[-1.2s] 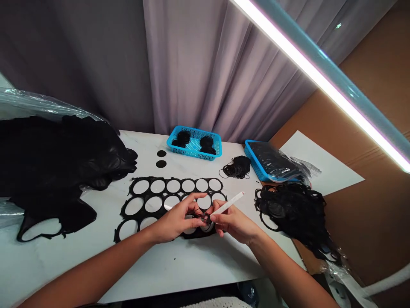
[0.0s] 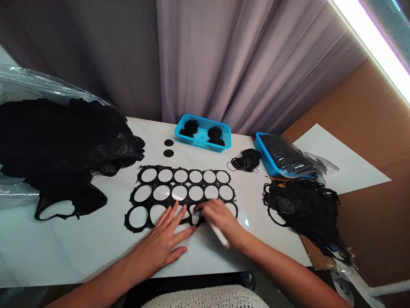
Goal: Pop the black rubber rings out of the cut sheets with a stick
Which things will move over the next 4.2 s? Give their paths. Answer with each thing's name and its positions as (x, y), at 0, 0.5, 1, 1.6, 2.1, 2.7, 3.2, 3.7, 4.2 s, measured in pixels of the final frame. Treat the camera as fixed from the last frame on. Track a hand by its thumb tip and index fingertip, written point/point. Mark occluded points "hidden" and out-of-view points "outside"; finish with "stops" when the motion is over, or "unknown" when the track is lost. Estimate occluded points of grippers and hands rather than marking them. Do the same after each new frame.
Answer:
white stick: (217, 231) (216, 190) (210, 202) (217, 167) (225, 162) (209, 174) (226, 151) (225, 160) (218, 173)
small bunch of thin black rubber rings: (199, 209) (198, 193) (195, 194) (206, 166) (210, 163) (197, 176) (220, 152) (201, 177) (195, 189)
left hand: (183, 243)/(196, 227) (192, 227)/(197, 206) (192, 225)/(197, 205) (194, 213)/(197, 194) (196, 207)/(198, 191) (197, 207)/(199, 195) (194, 206)/(199, 195) (203, 179)/(199, 158) (197, 182)/(196, 170)
right hand: (206, 212)/(205, 217) (200, 197)/(208, 199) (197, 204)/(201, 207) (210, 168)/(212, 171) (213, 164)/(218, 167) (197, 181)/(203, 182) (223, 150)/(222, 153) (209, 172)/(218, 171) (200, 185)/(209, 183)

